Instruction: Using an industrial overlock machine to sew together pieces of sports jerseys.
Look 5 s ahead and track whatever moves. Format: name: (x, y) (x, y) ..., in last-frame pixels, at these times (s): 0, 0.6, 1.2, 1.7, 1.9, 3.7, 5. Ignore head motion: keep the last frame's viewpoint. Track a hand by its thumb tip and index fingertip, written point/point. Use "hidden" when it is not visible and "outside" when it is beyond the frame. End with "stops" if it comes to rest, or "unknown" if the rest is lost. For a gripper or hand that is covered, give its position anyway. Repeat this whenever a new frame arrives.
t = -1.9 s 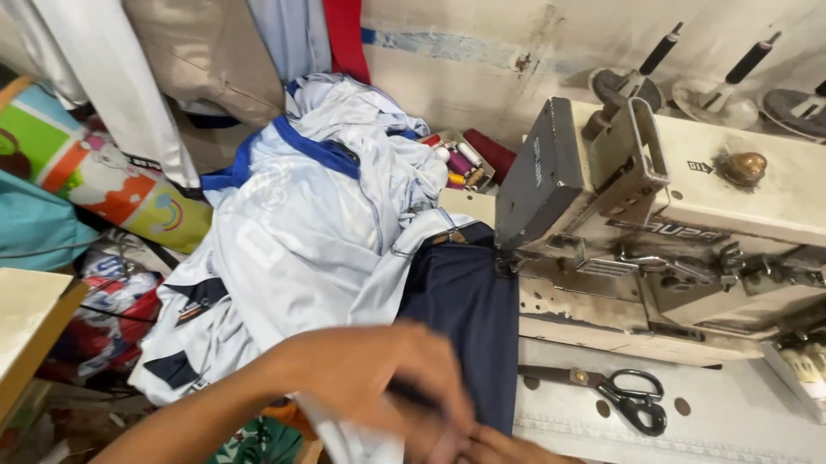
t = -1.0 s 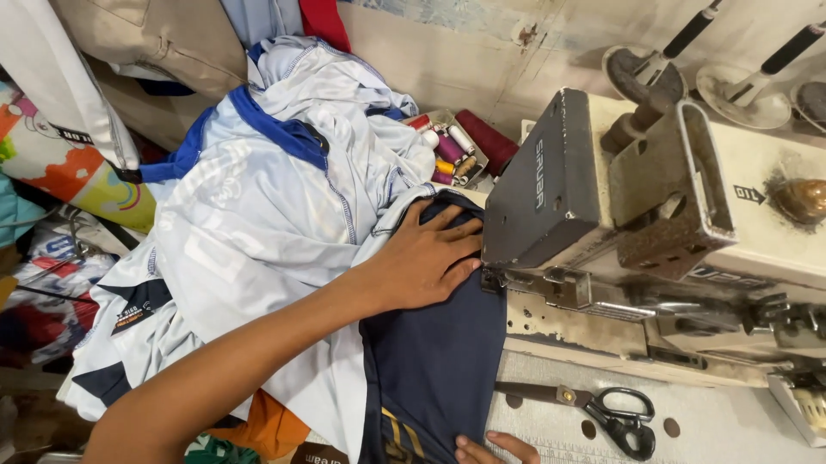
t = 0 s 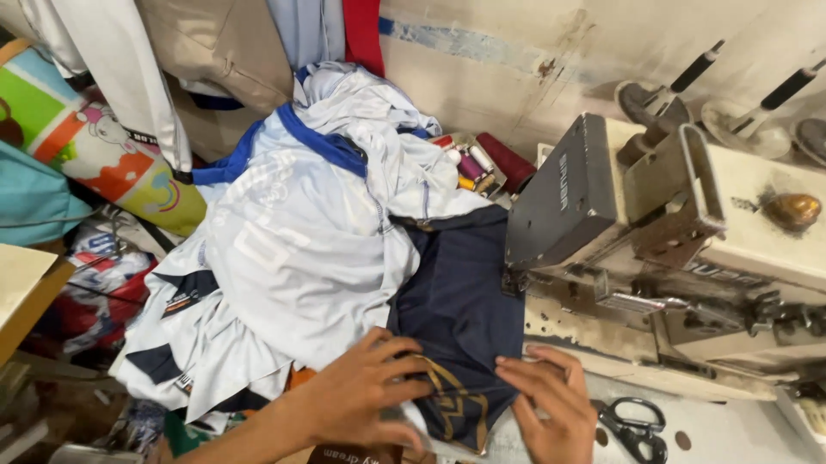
navy and gold jersey with white inside and blue collar: (368, 264) (296, 258) (300, 250) (306, 248) (308, 254) (367, 258) (354, 237)
left hand: (428, 417)/(420, 388) (352, 361)/(307, 340) (398, 323)/(377, 305) (399, 336)/(385, 319) (396, 344)/(396, 322) (498, 267)/(514, 243) (287, 249)/(287, 263)
right hand: (511, 379)/(497, 370) (441, 349)/(423, 315) (435, 338)/(444, 335) (474, 322)/(449, 302) (445, 348)/(423, 315) (478, 461)/(468, 445) (485, 392)/(509, 391)

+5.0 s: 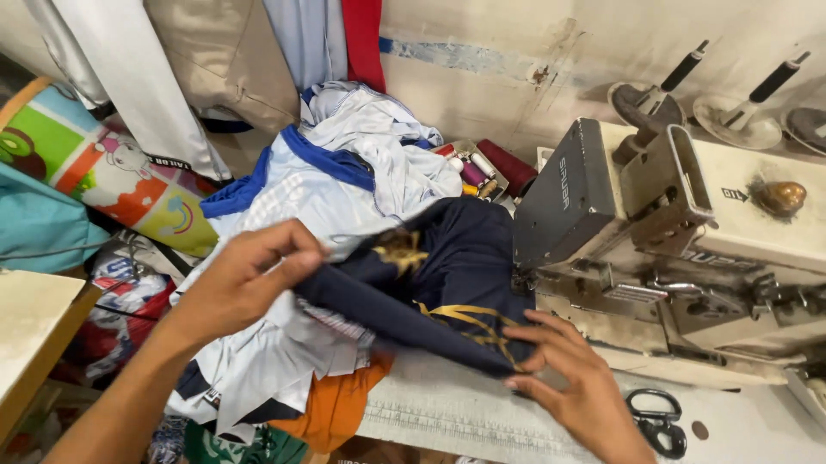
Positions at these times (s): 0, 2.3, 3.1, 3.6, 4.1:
navy and gold jersey with white inside and blue collar: (374, 245) (384, 295) (379, 270) (375, 255) (362, 256)
left hand: (316, 259)/(315, 272) (521, 302)/(504, 294) (506, 258)/(516, 234) (508, 225)/(509, 199) (433, 315)/(433, 278)

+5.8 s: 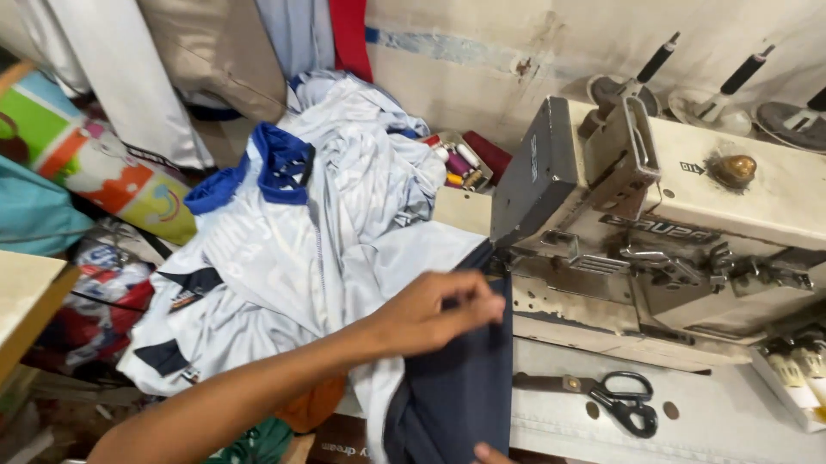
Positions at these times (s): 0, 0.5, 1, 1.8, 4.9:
navy and gold jersey with white inside and blue collar: (355, 290) (364, 270) (353, 254) (340, 239) (353, 238)
left hand: (501, 313)/(491, 319) (485, 261)/(488, 244) (479, 237)/(484, 222) (452, 194)/(460, 167) (480, 217)/(483, 197)

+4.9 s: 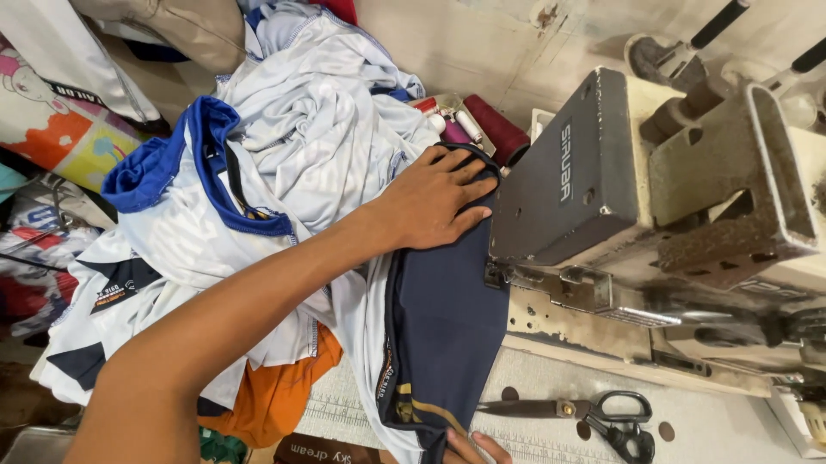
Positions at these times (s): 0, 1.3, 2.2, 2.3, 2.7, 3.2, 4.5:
navy and gold jersey with white inside and blue collar: (329, 226) (315, 246) (335, 263) (337, 261) (334, 256) stops
black-handled tailor scissors: (581, 411) (581, 411) (578, 430) (570, 413) (568, 398) (576, 410) (524, 392)
left hand: (489, 211)/(494, 183) (429, 424)/(436, 405) (502, 356)/(500, 356) (504, 362)/(500, 362) (497, 368)/(493, 370) (463, 417)/(453, 395) (471, 350)/(462, 352)
right hand: (445, 459)/(431, 456) (505, 424)/(530, 390) (555, 420)/(560, 450) (548, 410)/(553, 424) (529, 400)/(546, 387) (546, 403)/(549, 390) (489, 381)/(505, 379)

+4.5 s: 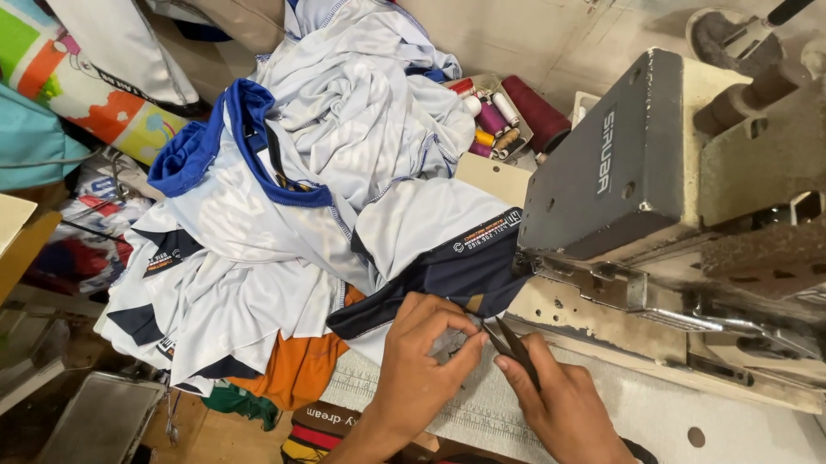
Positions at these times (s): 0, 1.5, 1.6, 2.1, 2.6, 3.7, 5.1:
navy and gold jersey with white inside and blue collar: (355, 232) (347, 233) (347, 233) (346, 233) (341, 234) (352, 237) (359, 198)
black-handled tailor scissors: (539, 380) (574, 397) (573, 398) (584, 406) stops
left hand: (485, 335)/(476, 336) (449, 394)/(451, 394) (422, 363)/(409, 346) (351, 386)/(342, 390) (348, 330)/(337, 329) (510, 286)/(496, 278) (513, 202)/(526, 178)
right hand: (504, 367)/(520, 366) (510, 383)/(519, 360) (511, 381)/(520, 359) (468, 336)/(448, 292) (466, 333)/(463, 331) outside/(457, 438) (503, 381)/(485, 371)

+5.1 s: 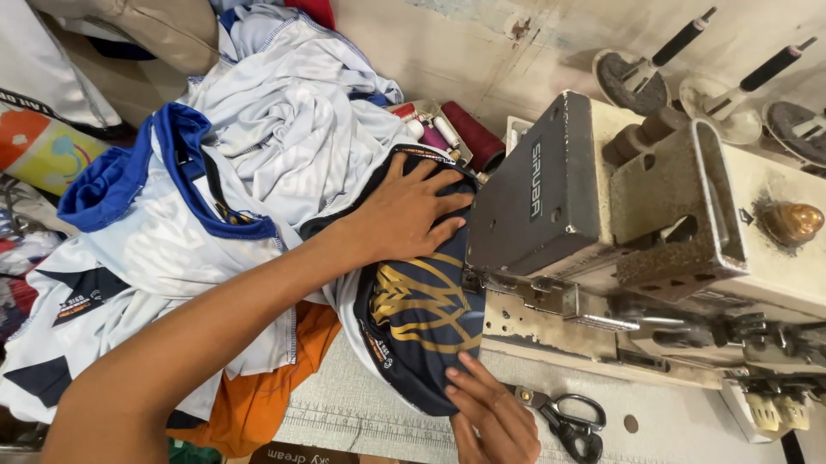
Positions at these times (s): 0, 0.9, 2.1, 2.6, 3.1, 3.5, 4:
navy and gold jersey with white inside and blue collar: (310, 226) (310, 226) (317, 228) (291, 182) (255, 239) (248, 270) (256, 267)
black-handled tailor scissors: (536, 402) (536, 402) (536, 402) (536, 402) (526, 411) (515, 401) (478, 422)
left hand: (461, 225)/(471, 201) (455, 197)/(461, 175) (472, 243)/(462, 236) (429, 140)/(430, 129) (339, 249)/(309, 220) (277, 393)/(313, 418) (336, 457)/(341, 450)
right hand: (463, 399)/(446, 391) (466, 372)/(457, 362) unknown

